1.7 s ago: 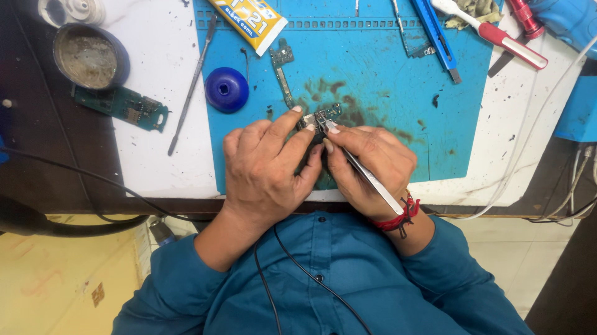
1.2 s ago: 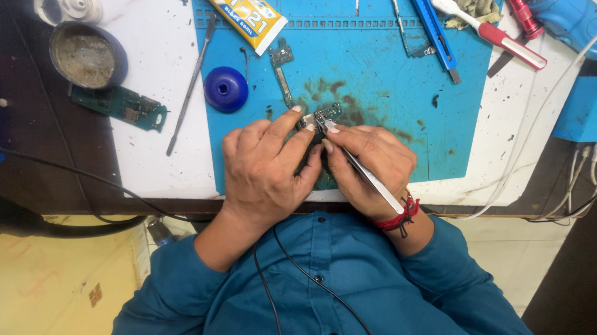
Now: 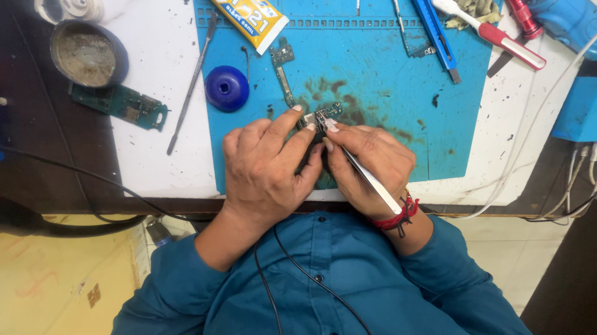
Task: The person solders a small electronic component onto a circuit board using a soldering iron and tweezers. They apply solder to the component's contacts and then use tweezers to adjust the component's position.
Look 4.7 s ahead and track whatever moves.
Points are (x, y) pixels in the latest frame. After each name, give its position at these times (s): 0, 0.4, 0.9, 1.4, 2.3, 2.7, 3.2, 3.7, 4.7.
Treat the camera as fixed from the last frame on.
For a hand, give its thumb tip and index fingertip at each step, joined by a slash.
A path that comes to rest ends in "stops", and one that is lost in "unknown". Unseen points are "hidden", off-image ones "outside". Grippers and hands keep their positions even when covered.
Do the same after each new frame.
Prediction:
metal tweezers: (364, 171) (362, 169) (364, 167) (366, 167) (367, 165) (367, 164) (370, 164) (368, 163) (394, 159)
left hand: (318, 147)/(309, 126) (318, 147)/(309, 126) (317, 147)/(309, 125) (318, 145)/(310, 125) (318, 144)/(309, 124) (318, 144)/(310, 123) (317, 143)/(310, 124) (318, 144)/(310, 123) (324, 154)/(320, 144)
right hand: (331, 141)/(332, 129) (330, 139)/(333, 128) (330, 138)/(332, 129) (331, 138)/(334, 127) (332, 137)/(335, 126) (333, 136)/(336, 127) (333, 136)/(335, 126) (333, 136)/(335, 124) (353, 148)/(368, 139)

